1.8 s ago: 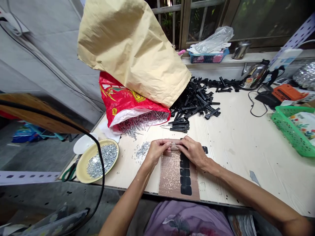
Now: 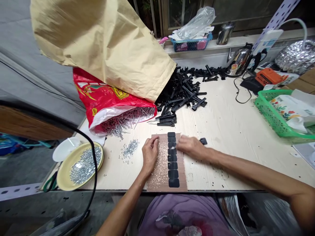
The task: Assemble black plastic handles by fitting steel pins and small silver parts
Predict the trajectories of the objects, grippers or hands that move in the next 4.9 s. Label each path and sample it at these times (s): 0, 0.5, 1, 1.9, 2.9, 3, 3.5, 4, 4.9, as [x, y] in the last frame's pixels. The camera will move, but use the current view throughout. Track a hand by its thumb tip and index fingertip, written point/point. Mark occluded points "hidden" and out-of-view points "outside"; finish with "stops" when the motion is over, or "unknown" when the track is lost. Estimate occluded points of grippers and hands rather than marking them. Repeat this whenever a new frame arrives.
black plastic handle with steel pin: [192, 144] [213, 140] stops
black plastic handle with steel pin: hidden hidden [156, 124] [151, 144] [162, 143] [163, 144] [174, 145] [188, 155] [191, 140]
left hand: [157, 141]/[160, 137] [155, 141]/[158, 138] [134, 144]/[136, 142] [139, 139]/[141, 139] [147, 138]/[148, 136] [148, 138]/[149, 136] [159, 141]/[161, 139] [157, 138]/[156, 133] [159, 139]/[157, 133]
right hand: [178, 150]/[178, 152] [178, 133]/[180, 133] [155, 125]/[157, 126] [150, 142]/[146, 139] [155, 140]/[157, 139] [156, 139]/[157, 139] [166, 141]/[165, 141] [178, 156]/[177, 159] [177, 144]/[176, 148]

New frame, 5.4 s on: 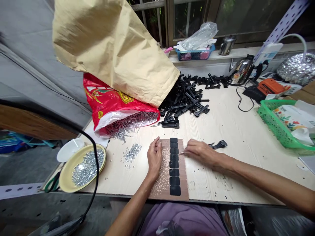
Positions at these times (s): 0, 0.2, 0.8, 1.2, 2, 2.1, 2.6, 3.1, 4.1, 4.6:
black plastic handle with steel pin: [201, 149] [212, 151] [220, 148] stops
black plastic handle with steel pin: hidden hidden [164, 123] [167, 125] [163, 146] [163, 146] [167, 146] [172, 146] [179, 146] [179, 144]
left hand: [162, 144]/[160, 138] [162, 144]/[161, 138] [130, 152]/[132, 148] [140, 149]/[142, 149] [142, 143]/[144, 143] [143, 143]/[144, 143] [146, 142]/[147, 142] [151, 143]/[151, 140] [157, 145]/[156, 146] [158, 146]/[158, 149]
right hand: [188, 154]/[188, 156] [195, 145]/[198, 145] [160, 124]/[161, 126] [162, 125]/[157, 123] [154, 146]/[148, 143] [154, 146]/[149, 143] [156, 145]/[152, 142] [160, 145]/[159, 144] [166, 146]/[166, 147] [167, 146]/[166, 147]

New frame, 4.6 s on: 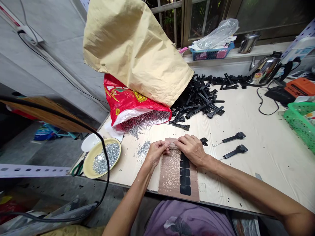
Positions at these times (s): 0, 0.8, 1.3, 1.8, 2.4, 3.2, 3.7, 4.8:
black plastic handle with steel pin: [192, 143] [194, 146] [207, 140] [204, 157] [214, 144] [257, 148] stops
black plastic handle with steel pin: hidden hidden hidden hidden hidden [182, 123] [177, 138] [187, 143]
left hand: [170, 143]/[170, 146] [175, 144]/[173, 147] [174, 140]/[171, 133] [174, 140]/[170, 133] [173, 140]/[169, 133] [150, 146]/[151, 144] [154, 140]/[155, 141] [165, 139]/[166, 138]
right hand: [178, 144]/[177, 145] [180, 146]/[179, 146] [194, 144]/[194, 147] [193, 148]/[192, 152] [202, 142]/[203, 144] [176, 125]/[175, 125] [168, 138]/[165, 137] [174, 140]/[174, 141]

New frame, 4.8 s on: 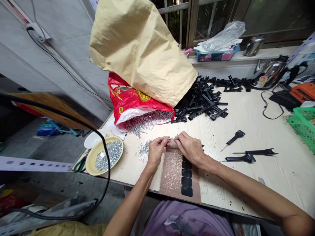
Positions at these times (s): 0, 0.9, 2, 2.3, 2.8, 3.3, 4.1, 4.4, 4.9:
black plastic handle with steel pin: [190, 144] [214, 142] [217, 163] [215, 161] [219, 151] [217, 154] [225, 161] [222, 150] [220, 153]
left hand: [168, 139]/[169, 138] [176, 141]/[175, 136] [177, 142]/[175, 137] [176, 142]/[175, 137] [177, 142]/[175, 137] [176, 142]/[175, 137] [190, 152]/[191, 144] [182, 144]/[182, 137] [181, 144]/[182, 138]
right hand: [177, 140]/[177, 141] [196, 146]/[195, 148] [196, 163]/[194, 165] [197, 159]/[194, 160] [197, 150]/[196, 152] [196, 150]/[195, 151] [203, 154]/[205, 156] [201, 146]/[202, 147] [198, 152]/[200, 152]

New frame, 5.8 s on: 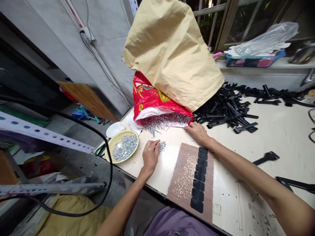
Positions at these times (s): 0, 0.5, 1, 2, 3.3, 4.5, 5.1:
black plastic handle with steel pin: [197, 127] [208, 137] [199, 150] [209, 159] [212, 177] [230, 188] [232, 182]
left hand: [159, 143]/[161, 140] [162, 141]/[165, 143] [175, 139]/[174, 139] [182, 146]/[182, 143] [190, 169]/[191, 166] [185, 172]/[186, 165] [186, 171]/[187, 166]
right hand: [187, 130]/[186, 129] [197, 134]/[194, 134] [185, 146]/[179, 141] [192, 152]/[188, 148] [197, 177]/[194, 171] [209, 177]/[207, 177] [214, 173]/[209, 174]

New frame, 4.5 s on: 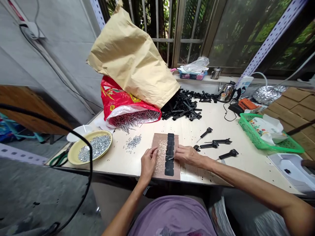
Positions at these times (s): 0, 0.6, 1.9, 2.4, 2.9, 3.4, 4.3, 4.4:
black plastic handle with steel pin: [206, 132] [206, 132] [206, 132] [206, 132] [218, 130] [235, 143] [291, 184] hidden
black plastic handle with steel pin: [209, 146] [209, 146] [209, 146] [209, 146] [216, 138] [228, 154] [265, 202] hidden
black plastic handle with steel pin: [222, 142] [222, 142] [222, 142] [222, 142] [228, 136] [240, 155] [276, 212] hidden
black plastic handle with steel pin: [228, 155] [228, 155] [228, 155] [228, 155] [208, 141] [211, 143] hidden hidden
black plastic handle with steel pin: [188, 152] [188, 147] [236, 152] stops
black plastic handle: hidden hidden [192, 116] [185, 139] [178, 129] [172, 122] stops
left hand: [157, 151]/[158, 148] [158, 150]/[159, 148] [157, 151]/[157, 149] [178, 136]/[184, 127] unknown
right hand: [175, 151]/[174, 152] [177, 146]/[175, 149] [193, 114]/[192, 115] [184, 131]/[181, 131] [211, 141]/[207, 136] [219, 146]/[214, 141] [273, 184]/[277, 179] [270, 194]/[273, 183]

